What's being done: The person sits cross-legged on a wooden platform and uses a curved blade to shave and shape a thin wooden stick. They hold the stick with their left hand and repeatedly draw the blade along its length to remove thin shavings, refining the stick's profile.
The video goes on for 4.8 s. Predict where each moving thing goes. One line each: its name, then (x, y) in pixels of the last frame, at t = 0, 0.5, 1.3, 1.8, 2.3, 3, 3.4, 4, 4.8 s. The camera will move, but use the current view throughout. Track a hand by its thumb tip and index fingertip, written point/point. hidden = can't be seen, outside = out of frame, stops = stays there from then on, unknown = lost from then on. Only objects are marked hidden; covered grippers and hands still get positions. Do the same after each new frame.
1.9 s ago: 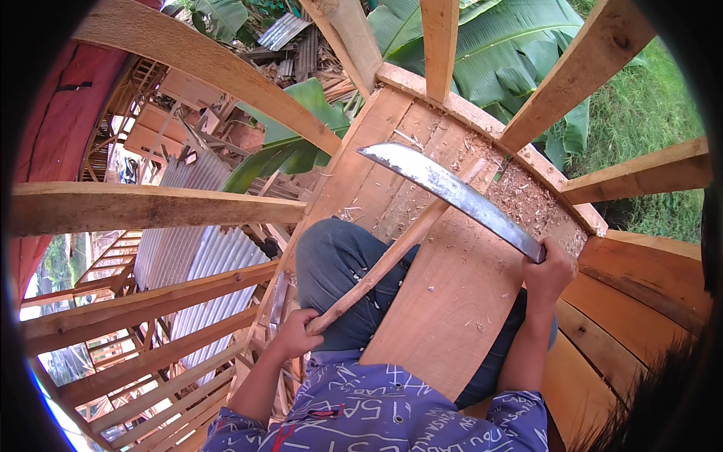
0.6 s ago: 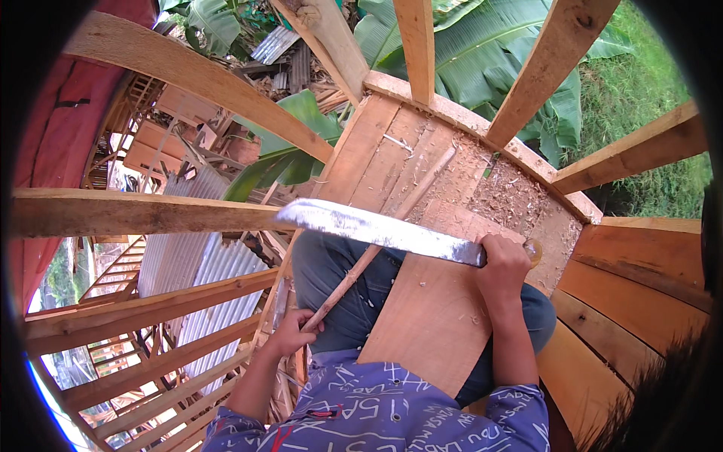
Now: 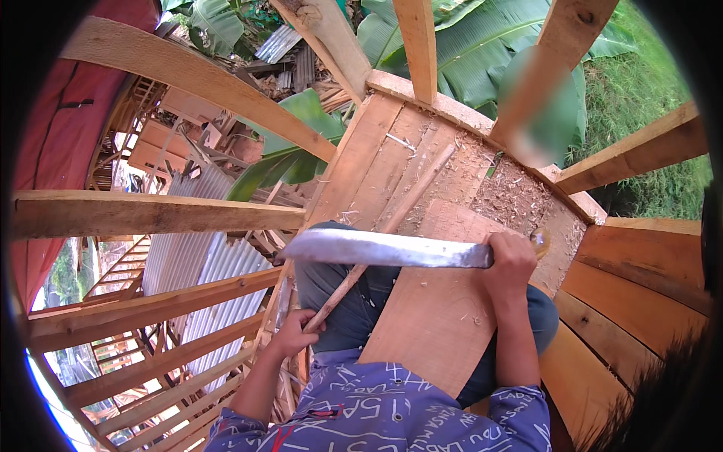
curved steel machete: (412, 252) (484, 169) (425, 202) (400, 217) (379, 236) (424, 204) (408, 211) (406, 241) (451, 202)
thin wooden stick: (382, 240) (373, 233) (385, 240) (391, 245) (394, 250) (389, 245) (378, 238) (371, 240) (368, 231)
left hand: (316, 338)/(321, 329) (320, 338)/(323, 329) (320, 336)/(323, 329) (317, 334)/(324, 329) (312, 335)/(318, 332) (308, 331)/(313, 328) (300, 330)/(310, 324) (298, 330)/(309, 321) (293, 325)/(307, 315)
right hand: (490, 244)/(492, 246) (529, 234)/(536, 232) (485, 270)/(495, 276) (475, 230)/(485, 240) (452, 236)/(466, 251) (498, 227)/(502, 234) (475, 238)/(480, 244) (474, 240)/(477, 241) (505, 233)/(509, 244)

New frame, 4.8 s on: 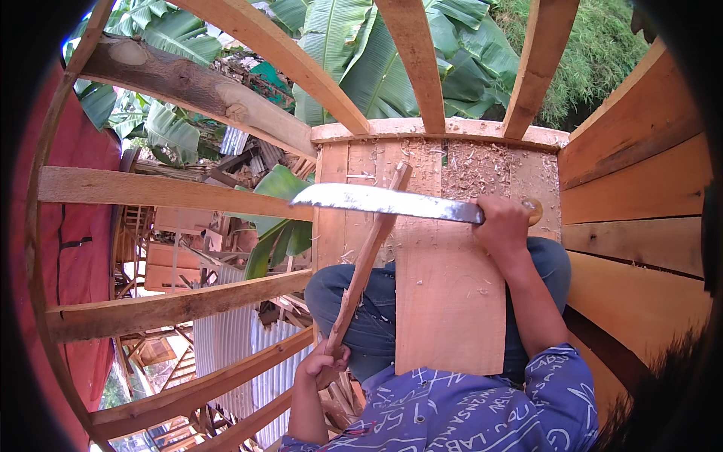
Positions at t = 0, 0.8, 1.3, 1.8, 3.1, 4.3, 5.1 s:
curved steel machete: (412, 205) (424, 197) (411, 174) (408, 209) (392, 271) (415, 198) (411, 220)
thin wooden stick: (366, 262) (364, 262) (371, 261) (397, 262) (399, 269) (401, 265) (394, 268)
left hand: (333, 366)/(343, 353) (335, 366)/(344, 357) (346, 364)/(350, 358) (363, 364)/(357, 356) stops
right hand: (472, 205)/(481, 212) (486, 197)/(489, 198) (476, 199)/(483, 197) (478, 201)/(484, 202) (449, 226)/(460, 230) (488, 196)/(494, 200) (479, 204)/(485, 210)

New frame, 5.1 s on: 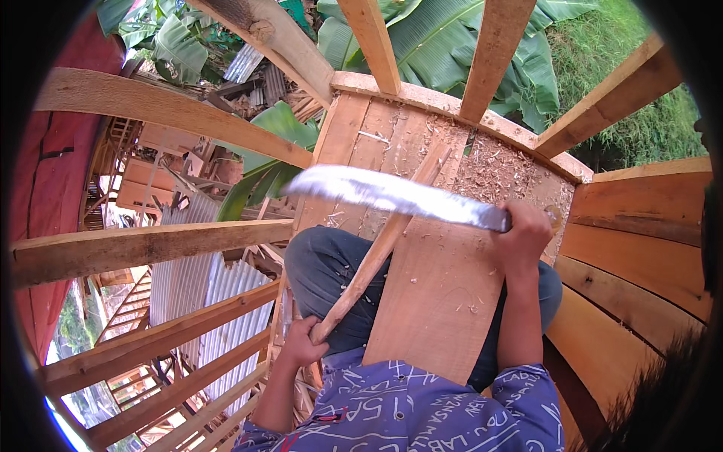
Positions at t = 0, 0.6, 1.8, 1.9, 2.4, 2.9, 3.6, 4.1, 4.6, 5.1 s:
curved steel machete: (424, 201) (492, 128) (403, 187) (409, 187) (410, 184) (415, 176) (411, 223) (421, 222) (426, 223) (442, 183)
thin wooden stick: (384, 243) (386, 239) (395, 272) (399, 286) (399, 286) (399, 286) (391, 264) (399, 268) (404, 266) (403, 262)
left hand: (325, 343)/(320, 331) (323, 341)/(318, 329) (346, 346)/(317, 313) (367, 377)/(336, 337) outside (324, 359)/(308, 327) (326, 354)/(317, 332) (332, 352)/(321, 332) stops
right hand: (500, 210)/(505, 218) (536, 203)/(542, 204) (485, 228)/(489, 222) (486, 225)/(490, 219) (486, 224)/(490, 214) (483, 222)/(488, 219) (489, 227)/(499, 231) (503, 221)/(512, 225) (505, 213)/(515, 223) (514, 204)/(523, 215)

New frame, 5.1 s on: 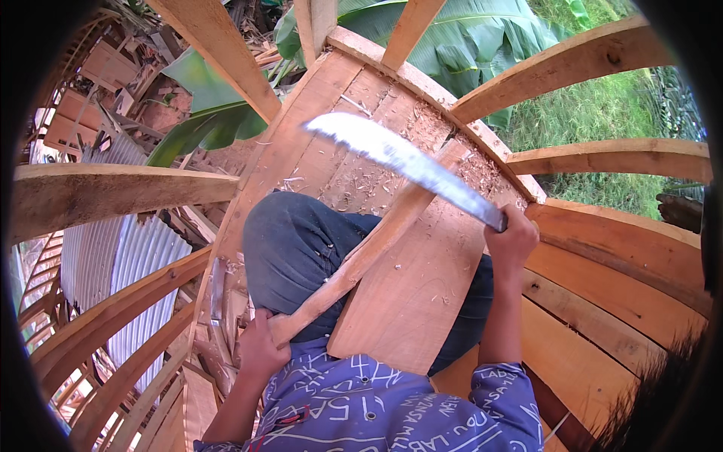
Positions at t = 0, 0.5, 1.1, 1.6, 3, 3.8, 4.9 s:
curved steel machete: (427, 173) (444, 158) (505, 136) (380, 216) (400, 168) (433, 163) (441, 158)
thin wooden stick: (373, 246) (371, 248) (382, 244) (371, 244) (361, 232) (346, 237) (350, 234)
left hand: (284, 339)/(270, 314) (285, 338)/(271, 313) (287, 333)/(273, 309) (280, 336)/(267, 312) (268, 341)/(261, 308) stops
right hand: (495, 211)/(500, 223) (501, 215)/(506, 222) (521, 211)/(525, 222) (471, 225)/(477, 234) (466, 206)/(472, 215) (487, 209)/(491, 217) (492, 208)/(496, 220)

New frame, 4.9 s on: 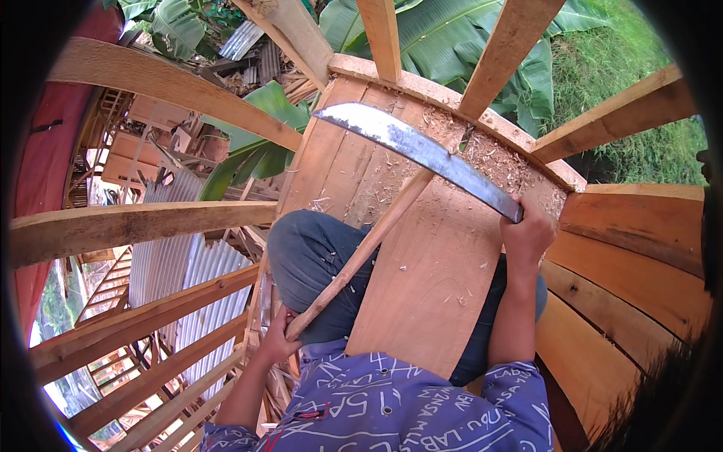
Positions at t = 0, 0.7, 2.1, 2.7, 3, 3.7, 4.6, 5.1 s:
curved steel machete: (438, 159) (385, 203) (392, 217) (402, 199) (399, 174) (393, 221) (376, 221) (429, 152)
right hand: (503, 202)/(509, 214) (469, 213)/(477, 223) (474, 209)/(483, 221) (490, 201)/(497, 210) (489, 212)/(494, 214) (468, 210)/(476, 223) (461, 206)/(469, 214) (490, 199)/(493, 203)

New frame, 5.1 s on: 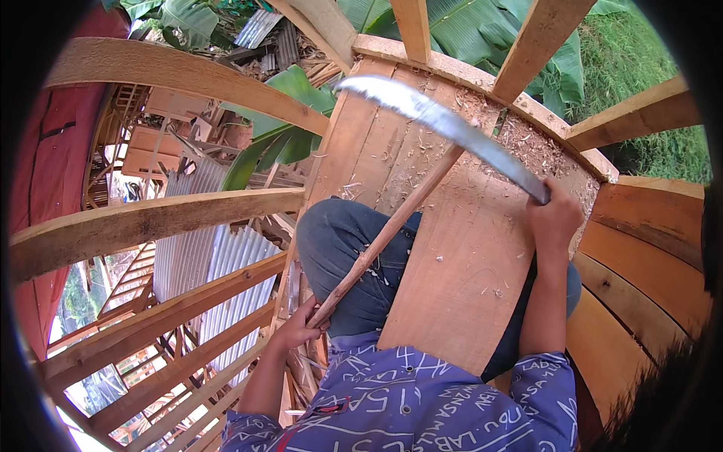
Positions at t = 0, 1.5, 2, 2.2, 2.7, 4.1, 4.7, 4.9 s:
curved steel machete: (465, 136) (435, 152) (414, 186) (483, 125) (459, 138) (466, 136) (465, 124) (405, 181)
thin wooden stick: (391, 228) (381, 223) (379, 223) (383, 222) (376, 219) (402, 221) (426, 234) (423, 239)
left hand: (318, 334)/(328, 304) (309, 337)/(327, 304) (310, 337)/(327, 304) (311, 336)/(328, 302) (313, 331)/(325, 300) (340, 318)/(326, 303) (346, 322)/(334, 302) (346, 323)/(336, 302)
right hand: (529, 188)/(532, 192) (515, 185)/(520, 192) (502, 191)/(511, 201) (545, 179)/(550, 187) (534, 191)/(539, 189) (515, 209)/(527, 208) (466, 246)/(474, 251) (438, 280)/(448, 285)

